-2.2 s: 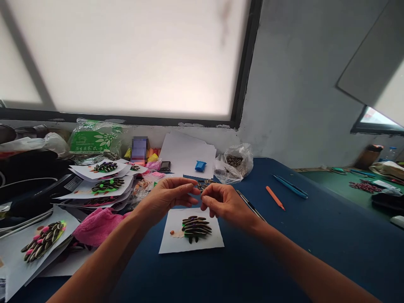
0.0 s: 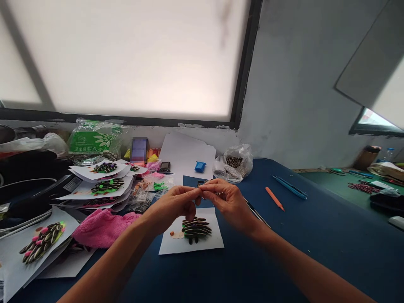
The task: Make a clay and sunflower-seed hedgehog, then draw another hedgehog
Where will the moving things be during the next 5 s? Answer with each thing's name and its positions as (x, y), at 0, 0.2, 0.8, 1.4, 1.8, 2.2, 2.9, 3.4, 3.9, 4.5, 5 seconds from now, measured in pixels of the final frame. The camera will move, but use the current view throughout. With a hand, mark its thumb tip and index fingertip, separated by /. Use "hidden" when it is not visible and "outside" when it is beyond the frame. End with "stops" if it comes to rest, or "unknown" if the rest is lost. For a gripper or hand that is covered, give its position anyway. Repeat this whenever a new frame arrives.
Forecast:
left hand: (206, 189)/(203, 204) (204, 187)/(198, 200) (207, 202)/(209, 208) (208, 199)/(210, 207) (207, 200)/(211, 207) (205, 197)/(208, 206) (200, 190)/(195, 193) (202, 192)/(198, 196) stops
right hand: (203, 191)/(195, 192) (202, 193)/(190, 189) (200, 195)/(195, 188) (201, 192)/(196, 188) (202, 190)/(199, 187) (200, 195)/(204, 196) (206, 216)/(201, 219) (204, 219)/(198, 222) (203, 218)/(196, 220) (201, 217)/(197, 220) (203, 220)/(200, 222)

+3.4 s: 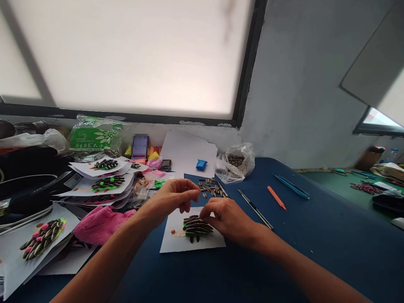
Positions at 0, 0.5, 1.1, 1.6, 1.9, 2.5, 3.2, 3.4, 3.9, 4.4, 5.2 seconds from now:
left hand: (204, 191)/(199, 194) (205, 191)/(200, 194) (205, 191)/(200, 195) (205, 191)/(200, 195) (204, 191)/(200, 195) (200, 191)/(196, 193) (197, 190)/(193, 196) (197, 191)/(191, 196) (200, 194)/(196, 198) (210, 196)/(203, 207) (202, 191)/(198, 199)
right hand: (205, 218)/(199, 220) (204, 217)/(198, 219) (203, 216)/(199, 218) (205, 219)/(201, 221) (204, 219)/(201, 220) (207, 214)/(199, 218) (204, 217)/(203, 221) (203, 217)/(201, 221) (205, 206)/(206, 213) (203, 205)/(205, 209) (211, 226)/(208, 227)

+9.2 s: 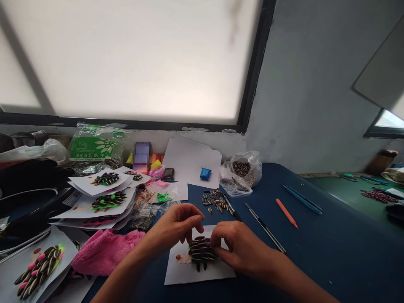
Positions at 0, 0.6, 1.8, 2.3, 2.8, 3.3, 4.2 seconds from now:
white card with clay and sunflower-seed hedgehog: (199, 255) (199, 255) (199, 255) (200, 256) (199, 255) (204, 254) (208, 251)
left hand: (207, 216)/(204, 223) (207, 217)/(204, 223) (193, 213)/(191, 219) (182, 228)/(184, 229) (179, 227)/(183, 230) (181, 227)/(183, 230) (189, 220)/(187, 224)
right hand: (216, 249)/(211, 253) (218, 248)/(212, 253) (220, 224)/(220, 234) (221, 230)/(221, 233) (217, 235)/(218, 235) (219, 232)/(219, 235) (224, 228)/(219, 232)

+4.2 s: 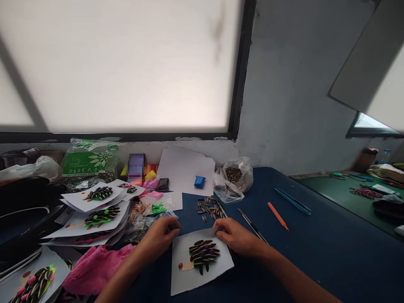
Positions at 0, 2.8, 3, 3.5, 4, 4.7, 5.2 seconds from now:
white card with clay and sunflower-seed hedgehog: (201, 259) hidden (70, 232) (67, 238) (63, 245) stops
left hand: (182, 229)/(181, 234) (192, 233)/(194, 223) (189, 233)/(193, 228) (189, 232)/(193, 228) (191, 231)/(196, 228) (170, 220)/(174, 216) (171, 221)/(177, 216)

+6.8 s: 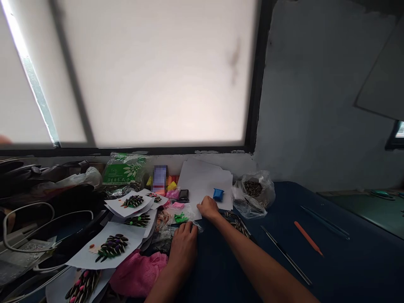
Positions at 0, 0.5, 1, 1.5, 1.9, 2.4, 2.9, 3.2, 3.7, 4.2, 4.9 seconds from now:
small blank white paper sheet: (192, 210) (194, 210) (214, 191) (211, 214) (219, 225) (227, 285) outside outside outside outside outside
black and clear pen: (249, 233) (249, 233) (249, 233) (249, 233) (249, 233) (249, 233) (249, 233) (249, 233) (249, 233) (251, 238) (239, 260)
left hand: (190, 234)/(198, 230) (190, 234)/(197, 230) (196, 234)/(198, 219) (195, 210)/(193, 211) (205, 217)/(200, 229) (205, 247)/(201, 245) (210, 255)/(208, 258) (202, 279)/(203, 272) (202, 275)/(206, 269) (206, 272)/(208, 274) (204, 277)/(205, 270)

